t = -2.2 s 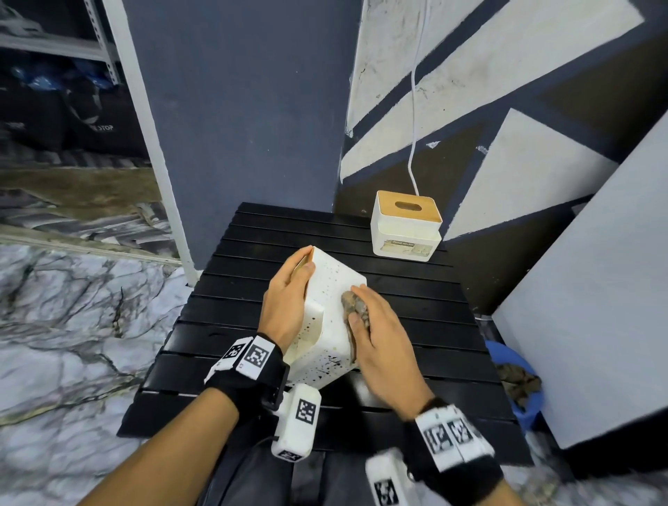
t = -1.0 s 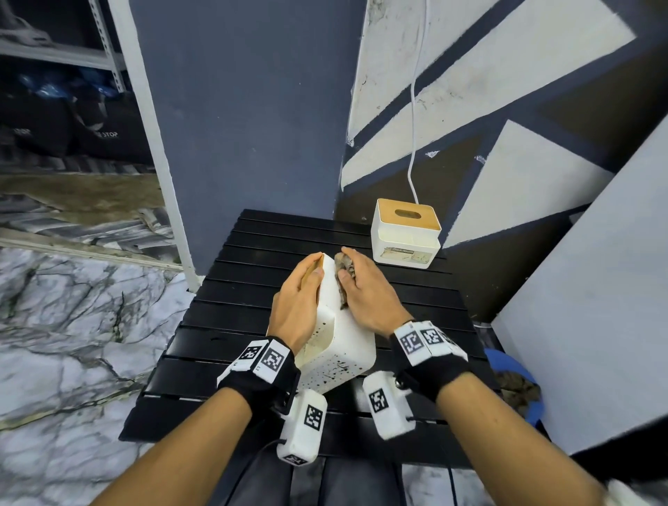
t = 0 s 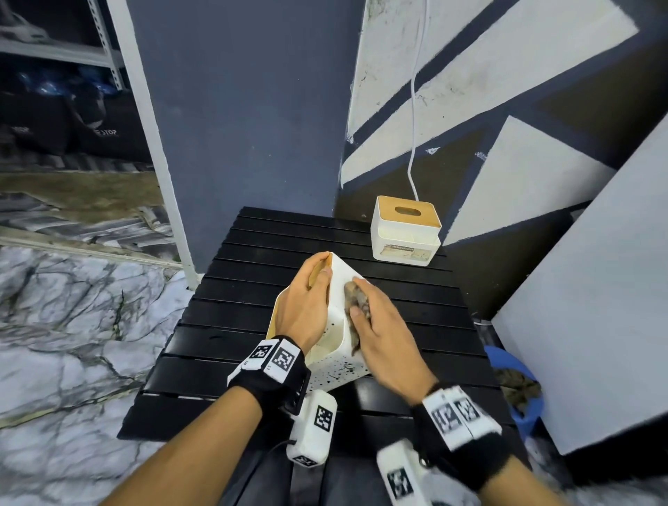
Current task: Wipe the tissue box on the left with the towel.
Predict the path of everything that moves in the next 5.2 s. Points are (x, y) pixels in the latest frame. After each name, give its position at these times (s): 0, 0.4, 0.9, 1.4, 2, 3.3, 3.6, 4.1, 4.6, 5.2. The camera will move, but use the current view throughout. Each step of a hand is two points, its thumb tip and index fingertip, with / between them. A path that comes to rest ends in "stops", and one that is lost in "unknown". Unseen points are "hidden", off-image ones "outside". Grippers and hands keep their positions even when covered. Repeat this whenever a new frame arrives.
white tissue box with wooden lid: (332, 321) (332, 321) (326, 320) (325, 321) (332, 324) (309, 300) (304, 297) (302, 296) (292, 296) (293, 296)
crumpled grey-brown towel: (356, 303) (344, 284) (340, 305) (338, 282) (346, 274) (339, 320) (329, 318) (328, 256) (318, 289) (311, 315)
left hand: (323, 265)/(332, 254) (325, 264)/(334, 252) (320, 263)/(331, 252) (313, 262)/(324, 252) (320, 262)/(326, 252) (290, 261)/(298, 250) (281, 248)/(291, 243) (283, 249)/(293, 239) (276, 249)/(286, 239) (274, 250)/(282, 240)
right hand: (353, 302)/(351, 274) (341, 289)/(340, 261) (333, 304)/(332, 271) (333, 283)/(334, 254) (342, 263)/(340, 246) (339, 311)/(338, 282) (329, 312)/(330, 284) (327, 254)/(328, 239) (316, 289)/(312, 266) (311, 316)/(308, 279)

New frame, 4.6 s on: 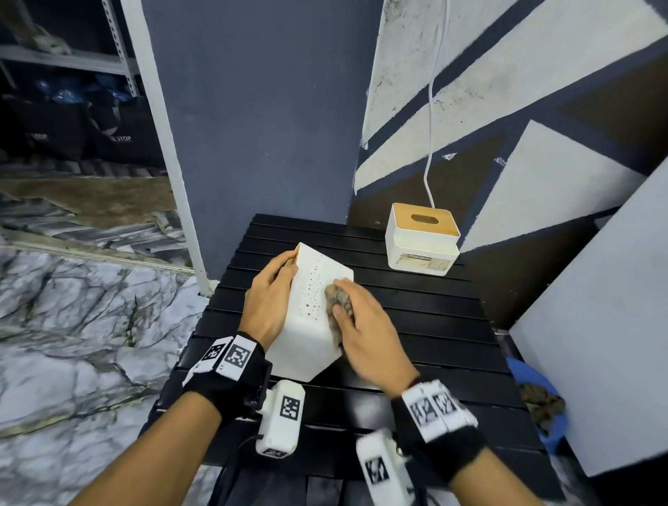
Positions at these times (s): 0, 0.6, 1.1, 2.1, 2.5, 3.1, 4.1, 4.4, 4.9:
white tissue box with wooden lid: (310, 311) (311, 311) (316, 320) (331, 315) (338, 325) (321, 325) (332, 316) (334, 312) (334, 324)
crumpled grey-brown towel: (337, 305) (332, 334) (322, 275) (336, 333) (339, 259) (330, 304) (356, 287) (373, 274) (366, 320)
left hand: (293, 262)/(304, 252) (292, 263)/(300, 253) (297, 264)/(306, 250) (318, 266)/(326, 250) (322, 267)/(327, 251) (313, 265)/(325, 253) (315, 258)/(325, 275) (313, 252)/(315, 252) (321, 278)/(323, 270)
right hand: (336, 305)/(331, 280) (332, 335)/(328, 296) (319, 273)/(320, 248) (333, 328)/(332, 290) (337, 255)/(336, 237) (327, 298)/(326, 269) (354, 275)/(357, 251) (370, 262)/(365, 245) (366, 311)/(364, 285)

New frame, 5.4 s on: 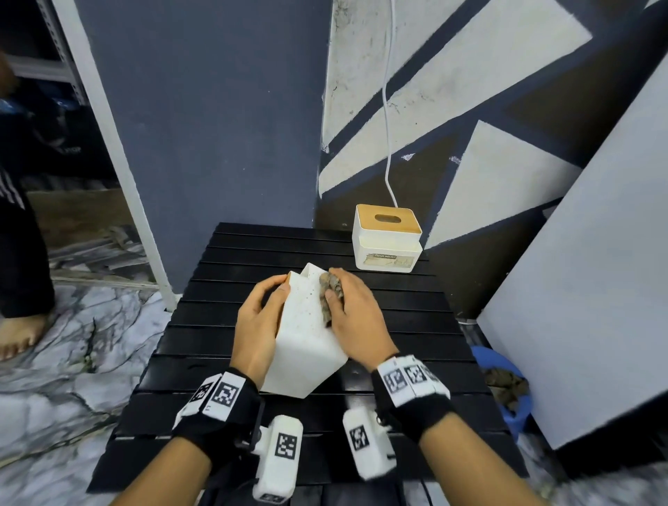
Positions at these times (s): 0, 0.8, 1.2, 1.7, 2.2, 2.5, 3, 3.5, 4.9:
crumpled grey-brown towel: (330, 290) (324, 275) (333, 338) (323, 272) (311, 306) (312, 282) (317, 279) (313, 332) (333, 301)
left hand: (284, 284)/(291, 275) (279, 284)/(288, 276) (286, 284)/(294, 278) (289, 282)/(296, 276) (291, 281)/(302, 279) (292, 280)/(303, 277) (296, 281)/(306, 276) (293, 281)/(304, 280) (290, 280)/(295, 302)
right hand: (328, 290)/(328, 269) (323, 274)/(324, 254) (330, 333)/(326, 300) (322, 269)/(321, 250) (308, 303)/(302, 275) (310, 279)/(309, 255) (314, 278)/(312, 256) (308, 331)/(307, 294) (332, 300)/(332, 269)

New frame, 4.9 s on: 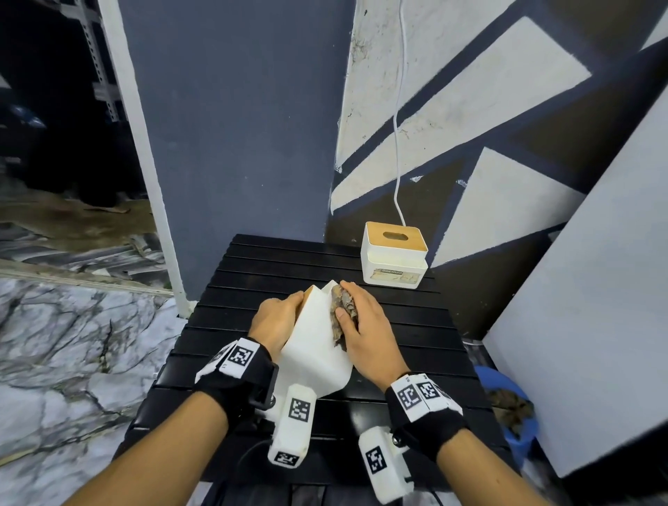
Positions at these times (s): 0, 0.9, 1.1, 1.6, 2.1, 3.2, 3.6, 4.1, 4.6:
white tissue box with wooden lid: (314, 340) (295, 335) (295, 338) (292, 339) (293, 338) (293, 340) (298, 340) (303, 341) (295, 339)
crumpled grey-brown towel: (341, 309) (344, 334) (336, 341) (334, 343) (328, 301) (323, 314) (325, 306) (312, 278) (320, 333)
left hand: (302, 288)/(305, 310) (279, 310)/(285, 299) (269, 309)/(277, 291) (269, 294)/(276, 288) (265, 294)/(274, 285) (267, 294)/(276, 285) stops
right hand: (340, 308)/(341, 279) (341, 328)/(338, 303) (331, 337)/(331, 308) (333, 338)/(332, 311) (328, 298)/(325, 280) (323, 312)/(319, 290) (323, 301)/(319, 279) (312, 279)/(308, 262) (317, 329)/(312, 302)

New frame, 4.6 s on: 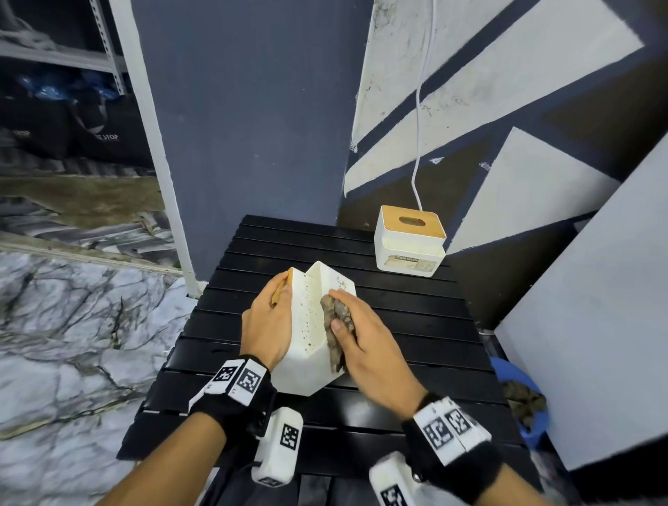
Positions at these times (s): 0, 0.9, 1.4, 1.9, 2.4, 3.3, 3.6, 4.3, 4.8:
white tissue box with wooden lid: (308, 328) (306, 328) (307, 330) (305, 343) (340, 350) (345, 342) stops
crumpled grey-brown towel: (335, 323) (334, 304) (339, 310) (346, 307) (374, 304) (391, 322) (384, 325) (374, 322) (371, 334)
left hand: (284, 278)/(292, 269) (278, 281)/(287, 270) (273, 286)/(279, 275) (249, 308)/(252, 294) (338, 327)/(337, 277) (345, 314)/(337, 286) stops
right hand: (333, 320)/(327, 291) (333, 303)/(328, 279) (319, 316)/(330, 285) (335, 332)/(323, 286) (380, 327)/(346, 292) (383, 327)/(390, 303) (381, 338)/(388, 307) (373, 333)/(376, 310) (364, 329)/(366, 317)

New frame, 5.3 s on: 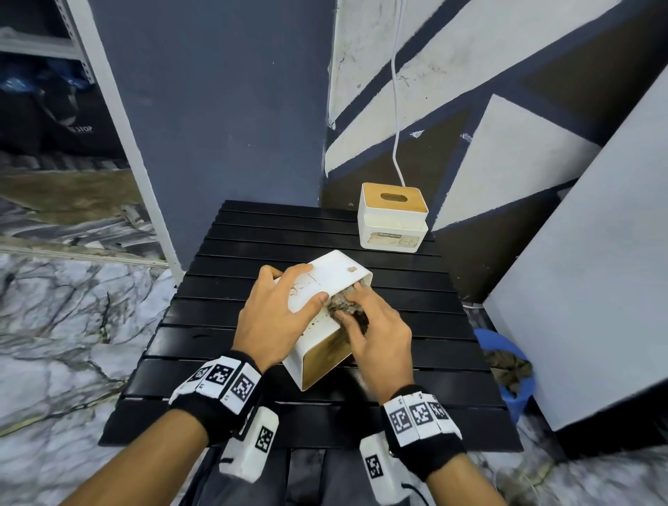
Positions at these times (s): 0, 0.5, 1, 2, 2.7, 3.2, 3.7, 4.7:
white tissue box with wooden lid: (325, 317) (325, 318) (323, 320) (321, 318) (319, 316) (320, 318) (319, 318) (319, 336)
crumpled grey-brown towel: (344, 304) (345, 301) (346, 307) (321, 327) (319, 321) (326, 323) (333, 322) (378, 310)
left hand: (321, 292)/(310, 265) (322, 293)/(311, 265) (323, 292)/(311, 266) (312, 291)/(310, 265) (308, 288)/(308, 264) (308, 289)/(308, 266) (310, 289)/(308, 266) (292, 282)/(296, 282)
right hand: (340, 313)/(346, 294) (341, 306)/(343, 295) (344, 314)/(344, 300) (321, 343)/(322, 315) (314, 335)/(310, 314) (324, 336)/(319, 312) (323, 334)/(325, 308) (376, 312)/(372, 285)

